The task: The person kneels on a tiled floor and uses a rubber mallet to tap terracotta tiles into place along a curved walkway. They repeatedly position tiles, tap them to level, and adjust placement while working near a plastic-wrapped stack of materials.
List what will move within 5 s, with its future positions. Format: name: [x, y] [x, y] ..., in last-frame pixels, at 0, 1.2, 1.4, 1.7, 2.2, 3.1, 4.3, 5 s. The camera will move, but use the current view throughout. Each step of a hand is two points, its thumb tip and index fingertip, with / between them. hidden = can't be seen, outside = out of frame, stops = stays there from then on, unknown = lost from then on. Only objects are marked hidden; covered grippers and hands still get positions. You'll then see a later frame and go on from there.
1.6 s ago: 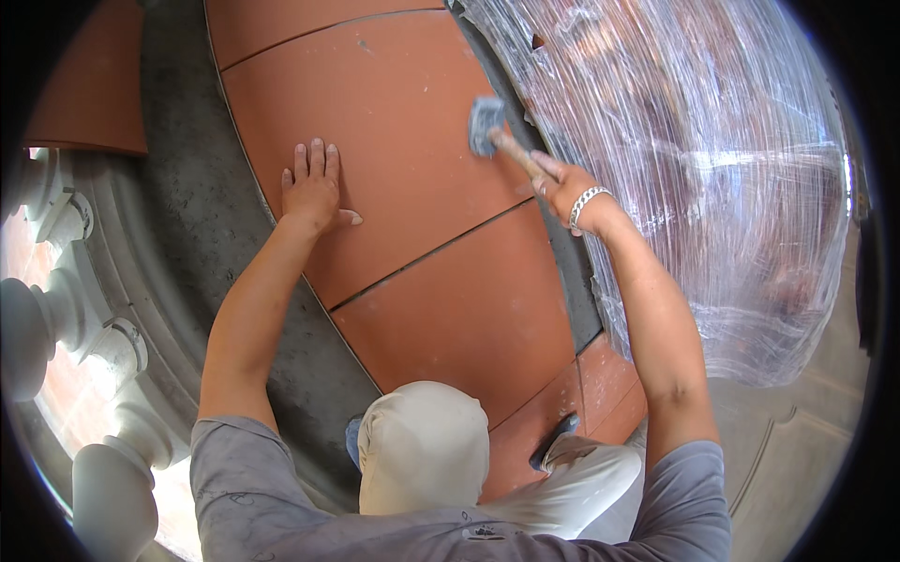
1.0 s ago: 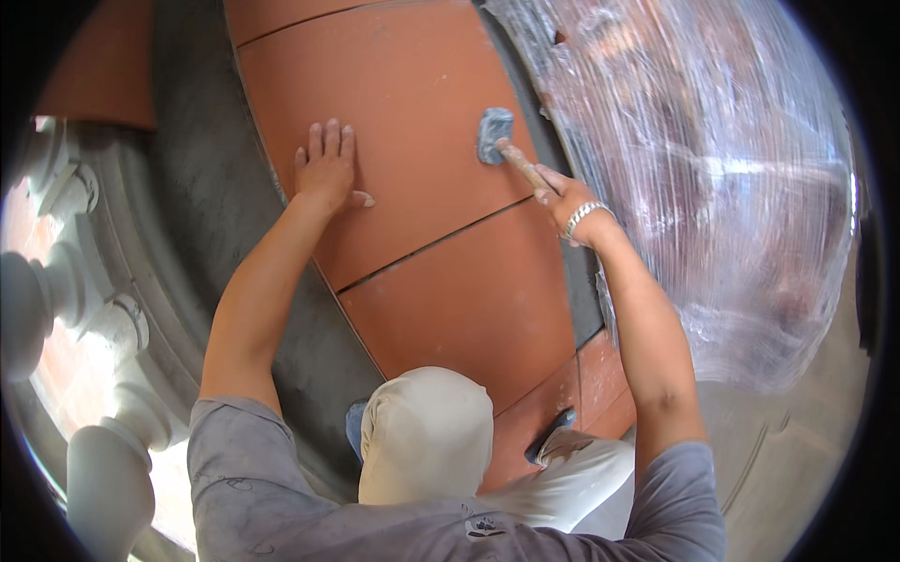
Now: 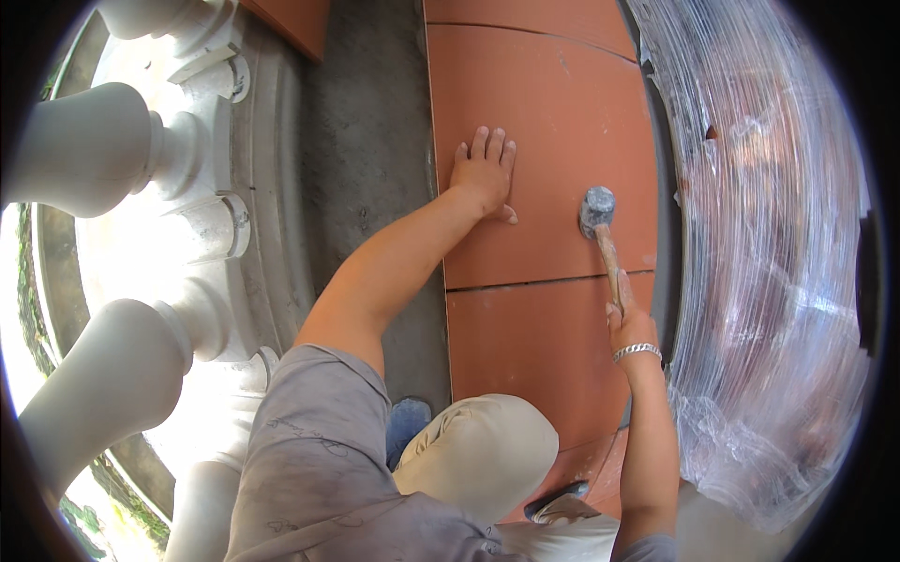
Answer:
rubber mallet with wooden handle: [605, 239] [616, 240] [628, 230] [633, 209] [641, 172] [598, 186] [647, 407] [592, 433]
right hand: [611, 308]/[622, 270] [624, 300]/[635, 267] [634, 292]/[648, 259] [634, 252]/[643, 240] [624, 227]/[631, 210] [606, 239]/[610, 222] [617, 460]/[638, 442] [580, 468]/[592, 447]

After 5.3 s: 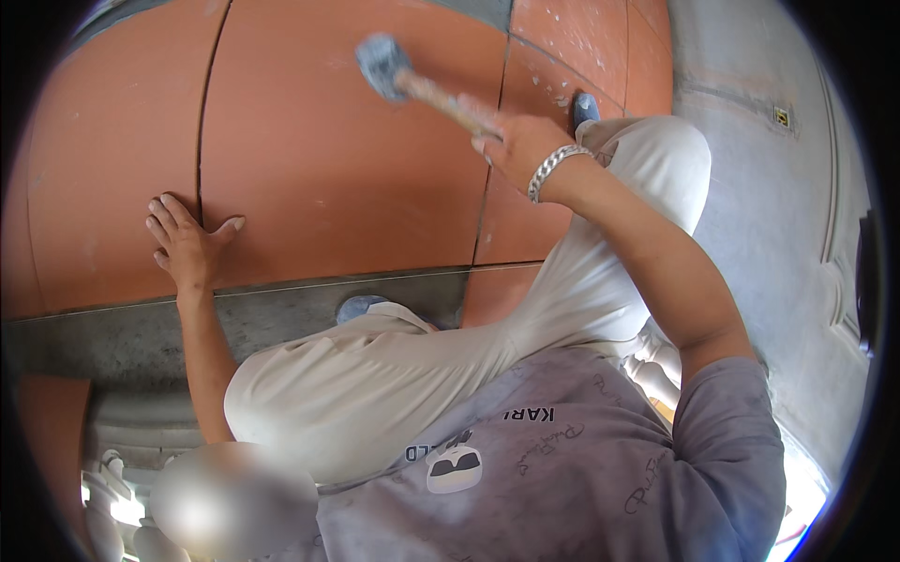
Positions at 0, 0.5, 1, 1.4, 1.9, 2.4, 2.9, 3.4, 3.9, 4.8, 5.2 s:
rubber mallet with wooden handle: [415, 86] [388, 95] [362, 94] [119, 108] hidden hidden [43, 237] [42, 232] [59, 210] [66, 204] [62, 213]
left hand: [234, 221]/[163, 195] [239, 223]/[168, 194] [141, 245]/[117, 246] [133, 246]/[126, 244] [139, 240]/[118, 238] [124, 255]/[112, 249] [134, 249]/[116, 248] [140, 229]/[118, 242] [154, 219]/[118, 237] [151, 187]/[122, 220] [197, 164]/[139, 206]
right hand: [483, 143]/[466, 101] [463, 141]/[442, 100] [425, 106]/[410, 85] [177, 48]/[177, 11] unknown

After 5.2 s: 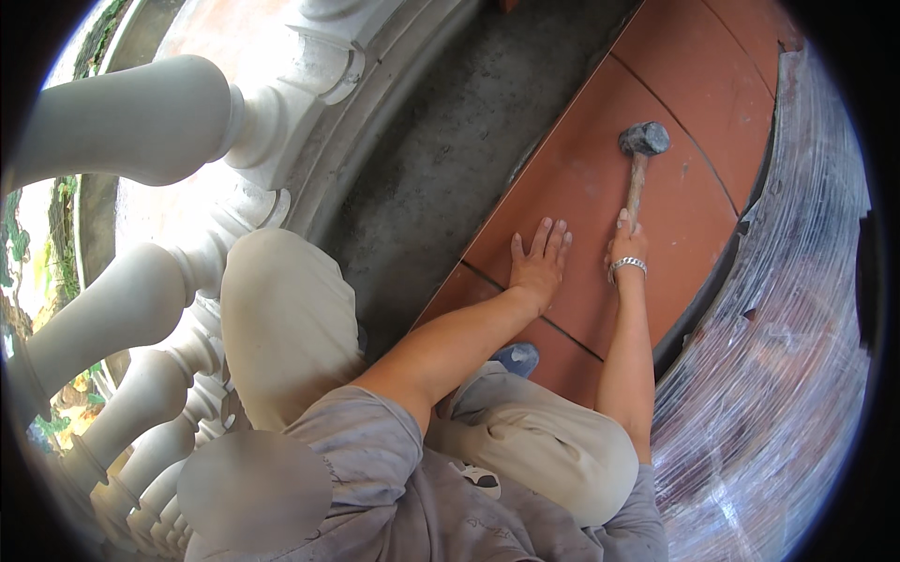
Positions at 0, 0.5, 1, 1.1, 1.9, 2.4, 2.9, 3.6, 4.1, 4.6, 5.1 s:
rubber mallet with wooden handle: [640, 163] [635, 224] [624, 238] [627, 242] [652, 234] [687, 254] [696, 252] hidden [769, 128] [772, 134] [757, 146]
left hand: [546, 300]/[565, 233] [545, 298]/[565, 234] [547, 287]/[566, 235] [548, 284]/[566, 233] [549, 280]/[566, 226] [678, 20]/outside outside [681, 70]/[696, 39] [677, 73]/[699, 52] [681, 79]/[700, 55] [681, 80]/[699, 57]
right hand: [623, 206]/[618, 226] [626, 281]/[640, 288] [614, 298]/[629, 306] [615, 300]/[629, 309] [636, 290]/[648, 300] [661, 296]/[680, 278] [673, 300]/[693, 275] [835, 173]/[844, 169] [771, 156]/[778, 153] [770, 165]/[776, 159] [755, 179]/[758, 173]

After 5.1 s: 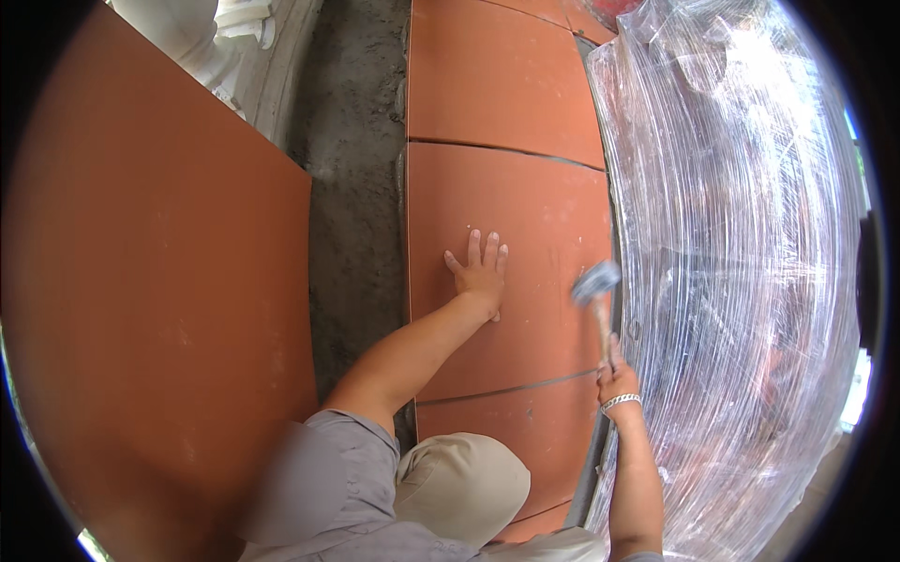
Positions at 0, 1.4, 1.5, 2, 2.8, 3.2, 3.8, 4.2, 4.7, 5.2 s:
rubber mallet with wooden handle: [600, 306] [591, 343] [594, 343] [590, 343] [586, 333] [586, 327] [603, 301] [624, 85] [548, 36] [505, 53]
right hand: [603, 369]/[608, 342] [591, 405]/[602, 381] [586, 408]/[598, 383] [589, 404]/[595, 394] [600, 371]/[604, 379] [589, 369]/[590, 375] [615, 351]/[617, 354] [640, 144]/[643, 133] [536, 74]/[551, 65] [513, 85]/[521, 69]

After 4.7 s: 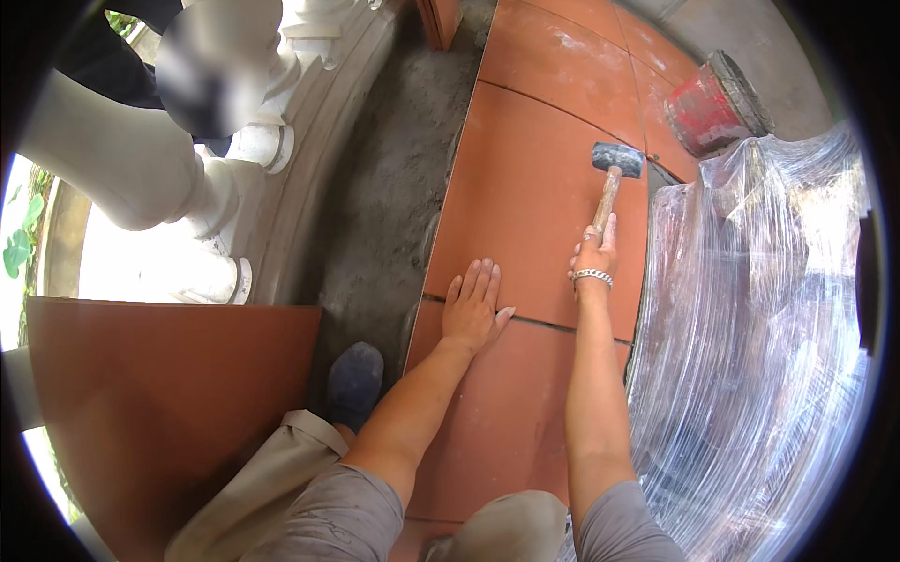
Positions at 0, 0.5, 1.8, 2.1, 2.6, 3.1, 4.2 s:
rubber mallet with wooden handle: [612, 181] [559, 191] [535, 173] [517, 196] [518, 218] [560, 212] [546, 204]
right hand: [584, 231]/[606, 217] [557, 235]/[573, 213] [566, 222]/[567, 196] [547, 245]/[551, 219] [553, 269]/[555, 242] [574, 274]/[581, 244] [548, 260]/[564, 235]

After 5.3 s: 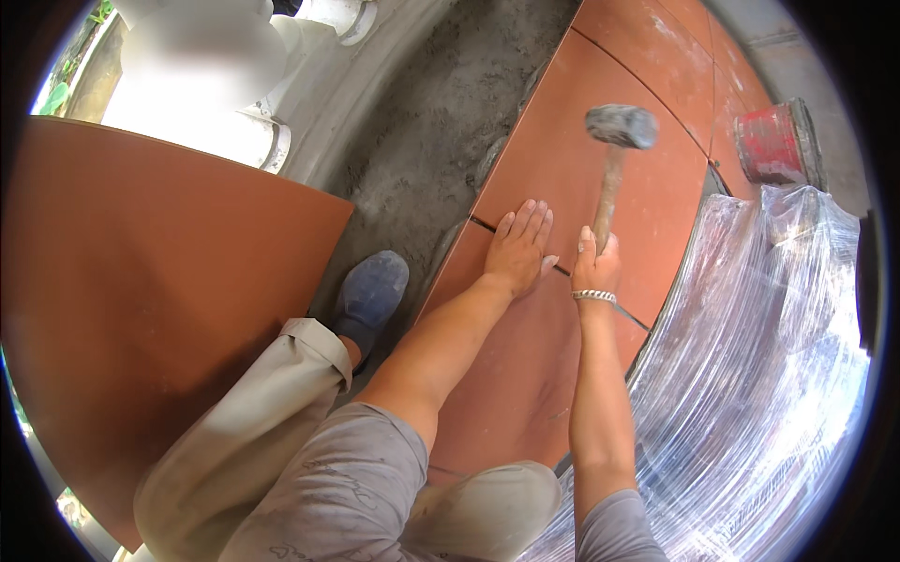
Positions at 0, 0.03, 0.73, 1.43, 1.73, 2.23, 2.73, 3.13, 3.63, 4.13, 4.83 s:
rubber mallet with wooden handle: [615, 157] [621, 161] [564, 176] [615, 235] [619, 268] [620, 283] [624, 290] [630, 242] [635, 223] [632, 211] [642, 215]
left hand: [550, 258]/[547, 213] [550, 258]/[547, 213] [540, 247]/[542, 205] [538, 245]/[534, 200] [538, 244]/[534, 199] unknown
right hand: [572, 231]/[583, 238] [575, 231]/[585, 238] [549, 245]/[563, 253] [585, 293]/[591, 298] [585, 319]/[589, 328] [591, 333]/[595, 341] [596, 339]/[599, 348] [605, 289]/[612, 299] [604, 269]/[609, 282] [603, 256]/[608, 268] [615, 258]/[620, 270]

